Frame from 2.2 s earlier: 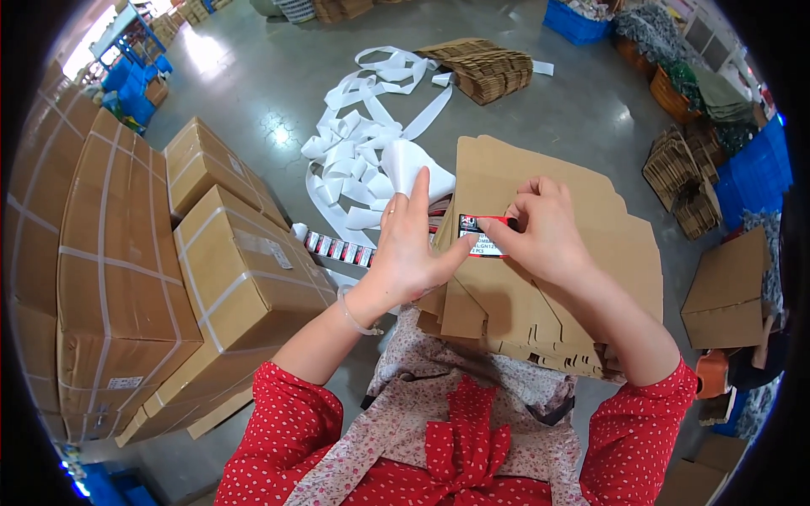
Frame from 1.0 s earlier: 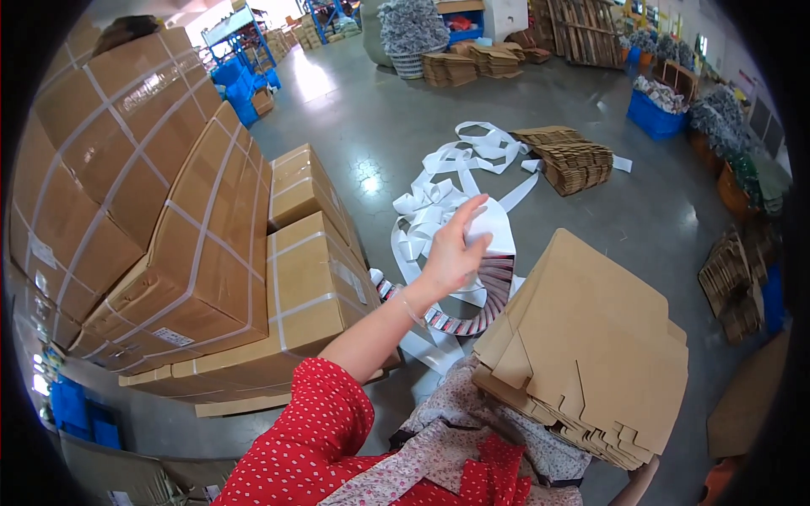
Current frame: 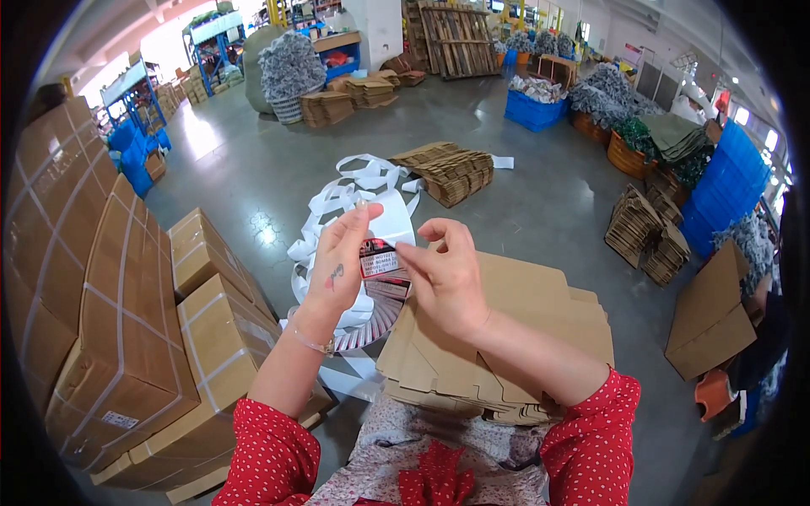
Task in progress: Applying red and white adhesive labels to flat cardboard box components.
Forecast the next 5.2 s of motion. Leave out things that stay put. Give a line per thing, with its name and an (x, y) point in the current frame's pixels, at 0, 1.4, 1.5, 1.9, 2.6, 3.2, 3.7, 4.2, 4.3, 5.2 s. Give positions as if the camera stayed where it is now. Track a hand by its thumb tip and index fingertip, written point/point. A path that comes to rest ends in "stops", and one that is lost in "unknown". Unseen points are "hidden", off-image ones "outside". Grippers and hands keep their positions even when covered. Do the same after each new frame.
long strip of labels on white backing: (389, 234) (386, 263) (389, 269) (397, 275) (429, 246) (401, 268) (390, 257) (390, 277) (393, 280) (402, 276)
flat cardboard box blank: (500, 329) (500, 329) (504, 330) (575, 297) hidden hidden hidden hidden hidden hidden
red and white adhesive label: (382, 259) (445, 311) (449, 320) (551, 241) hidden hidden hidden hidden hidden hidden
red and white adhesive label: hidden hidden hidden hidden (428, 252) (405, 259) (391, 270) (449, 321) (449, 324) (445, 327)
left hand: (359, 211)/(381, 216) (428, 289)/(396, 266) (431, 300)/(401, 277) (413, 296)/(393, 275) (413, 203)/(401, 177) (400, 217)/(410, 224) (365, 228)/(367, 218) (417, 304)/(388, 272) (428, 318)/(394, 278) (427, 296)/(404, 274)
right hand: (404, 266)/(401, 252) (615, 311)/(623, 312) (615, 328)/(621, 333) (644, 345)/(636, 346) (515, 258)/(518, 241) (431, 253)/(428, 240) (431, 284)/(426, 276) (473, 294)/(467, 307) (470, 298)/(466, 311) (608, 317)/(612, 320)

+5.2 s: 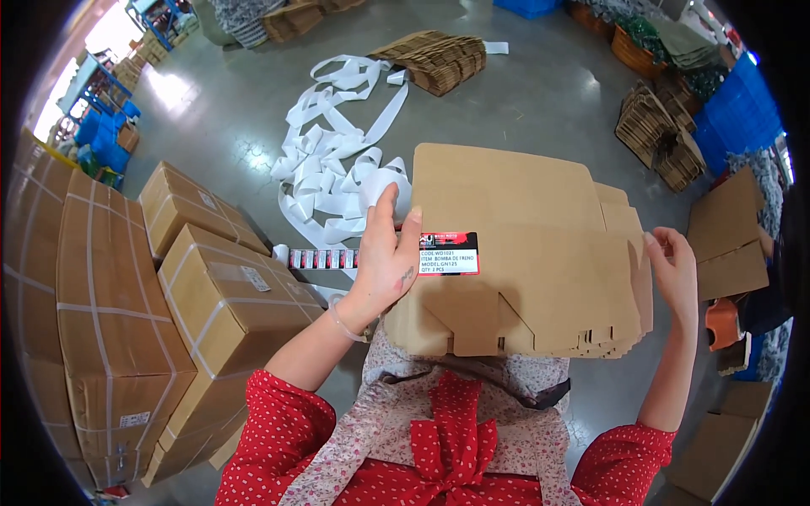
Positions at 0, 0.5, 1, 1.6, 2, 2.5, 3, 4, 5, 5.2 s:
long strip of labels on white backing: (383, 192) (382, 186) (368, 183) (439, 154) (350, 163) (369, 191) (371, 191) (384, 169) (378, 155) (335, 167)
flat cardboard box blank: (519, 250) (574, 211) hidden hidden hidden hidden hidden hidden hidden hidden
red and white adhesive label: (448, 253) (495, 188) hidden hidden hidden hidden hidden hidden hidden hidden
red and white adhesive label: hidden hidden hidden (457, 151) (443, 211) (446, 253) (443, 252) hidden hidden hidden
red and white adhesive label: hidden hidden hidden hidden hidden hidden hidden hidden (365, 184) (424, 222)
left hand: (419, 216)/(387, 188) (396, 208)/(371, 179) (352, 147)/(326, 109) (443, 66)/(443, 54) (329, 135)/(324, 103) (413, 239)/(367, 189) (432, 255)/(380, 189) (369, 166)/(350, 130) (340, 94)/(372, 111) (301, 131)/(321, 129)
right hand: (648, 244)/(650, 247) (684, 257)/(675, 250) (670, 272)/(674, 268) (496, 158)/(490, 127) (483, 228)/(476, 195) (476, 234)/(468, 235) (588, 205)/(607, 173) (636, 306)/(634, 311) (415, 210)/(398, 187) (467, 215)/(456, 198)

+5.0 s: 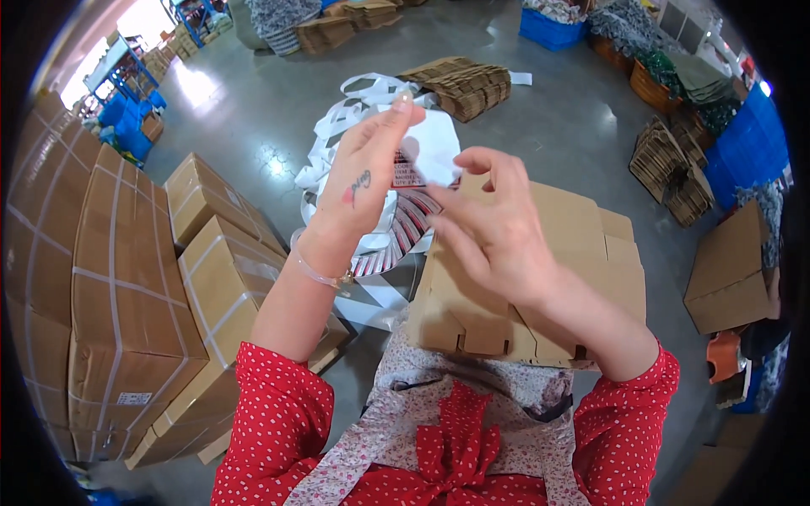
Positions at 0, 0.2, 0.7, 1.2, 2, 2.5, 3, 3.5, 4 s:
long strip of labels on white backing: (424, 162) (380, 171) (381, 198) (394, 190) (422, 188) (433, 184) (435, 158) (437, 158) (387, 185)
flat cardboard box blank: (532, 271) (532, 271) (532, 271) (532, 271) (593, 219) hidden hidden hidden hidden
red and white adhesive label: (415, 183) (461, 221) (469, 254) (469, 252) (553, 163) hidden hidden hidden hidden
red and white adhesive label: hidden hidden hidden hidden hidden hidden (447, 160) (441, 169) (472, 255)
left hand: (399, 106)/(419, 125) (356, 134)/(367, 136) (448, 245)/(407, 200) (473, 260)/(423, 196) (445, 217)/(413, 181) (424, 160)/(412, 129) (430, 108)/(421, 89) (437, 114)/(449, 122) (398, 181)/(379, 166)
right hand: (455, 209)/(443, 188) (498, 217)/(488, 203) (494, 239)/(488, 244) (629, 244)/(639, 231) (678, 277)/(672, 272) (663, 259)/(671, 250) (466, 175)/(467, 150) (472, 184)/(467, 160) (493, 232)/(493, 240)

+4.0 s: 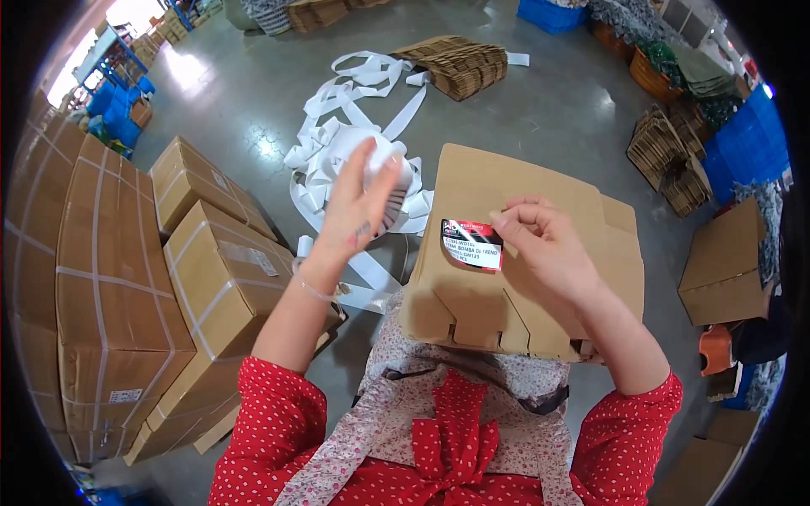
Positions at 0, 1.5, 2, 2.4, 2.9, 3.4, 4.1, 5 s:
long strip of labels on white backing: (380, 164) (405, 173) (512, 139) (483, 149) (382, 171) (381, 188) (385, 170) (431, 165)
flat cardboard box blank: (525, 250) (643, 252) hidden hidden hidden hidden hidden hidden
flat cardboard box blank: hidden (528, 258) (528, 258) (528, 258) (528, 258) (528, 258) (544, 258) hidden
red and white adhesive label: (472, 244) (644, 194) hidden hidden hidden hidden hidden hidden
red and white adhesive label: hidden hidden hidden (502, 137) (481, 247) (474, 246) (479, 243) hidden
left hand: (392, 160)/(370, 143) (411, 176)/(392, 144) (509, 72)/(485, 32) (508, 74)/(497, 85) (383, 152)/(375, 144) (453, 250)/(410, 194) (447, 235)/(406, 190) (412, 112)/(401, 81)
right hand: (496, 220)/(495, 228) (657, 317)/(651, 319) (610, 187)/(616, 165) (517, 158)/(517, 129) (509, 216)/(504, 225) (493, 231)/(504, 231) (659, 268)/(657, 263) (624, 208)/(628, 193)

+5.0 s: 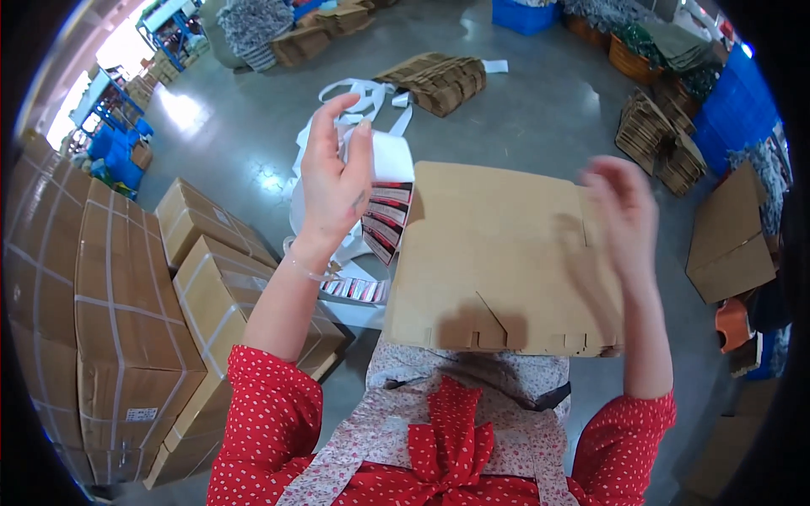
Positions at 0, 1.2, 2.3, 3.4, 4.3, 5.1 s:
long strip of labels on white backing: (390, 177) (362, 198) (399, 177) (374, 193) (437, 181) (381, 253)
stack of flat cardboard blanks: (506, 266) (506, 266) (526, 261) (525, 257) (583, 231) (536, 262)
flat cardboard box blank: (506, 259) (506, 259) (528, 249) hidden hidden hidden
red and white adhesive label: (391, 192) (434, 251) (441, 243) hidden hidden hidden
left hand: (365, 133)/(354, 107) (395, 229)/(363, 195) (463, 258)/(434, 197) (414, 231)/(419, 236) (424, 133)/(417, 147) (453, 216)/(464, 223)
right hand: (591, 190)/(594, 174) (450, 229)/(453, 237) (640, 244)/(641, 231) (653, 255)/(623, 244) (638, 269)/(625, 251) (662, 252)/(623, 249)

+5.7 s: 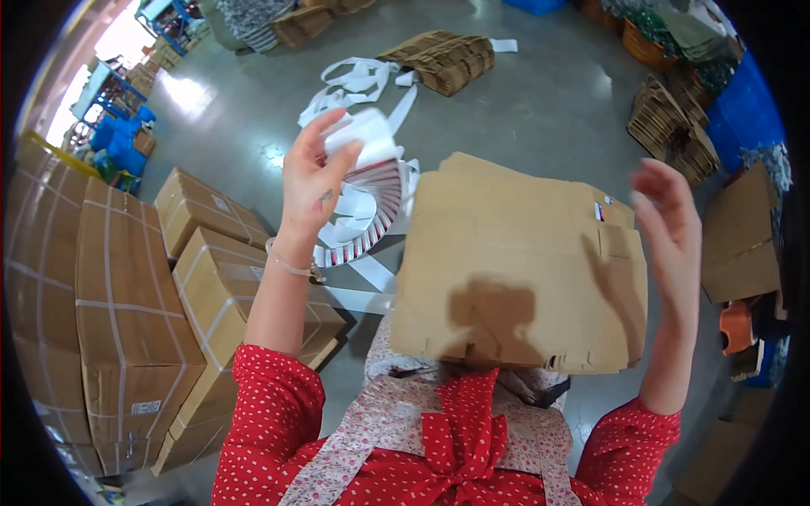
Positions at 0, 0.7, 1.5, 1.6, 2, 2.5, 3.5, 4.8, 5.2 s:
long strip of labels on white backing: (370, 152) (345, 202) (367, 231) (369, 229) (376, 218) (383, 220) (343, 203) (368, 226) (366, 232)
flat cardboard box blank: (519, 272) (519, 272) (519, 272) (519, 272) (519, 272) (590, 221) hidden hidden hidden
red and white adhesive label: hidden (346, 219) (434, 273) (440, 274) (435, 271) (548, 159) hidden hidden hidden
red and white adhesive label: hidden hidden hidden hidden hidden hidden (347, 212) (366, 248) (365, 266)
left hand: (359, 146)/(337, 116) (304, 163)/(348, 172) (415, 276)/(379, 233) (419, 277)/(383, 234) (417, 254)/(384, 225) (399, 243)/(373, 214) (316, 163)/(320, 144) (328, 200)/(375, 210) (327, 209)/(369, 208)
right hand: (632, 204)/(636, 169) (378, 238)/(364, 221) (441, 265)/(449, 260) (451, 264)/(459, 254) (634, 257)/(648, 245) (680, 294)/(674, 288) (380, 214)/(372, 193) (402, 255)/(395, 239) (395, 282)/(387, 274)

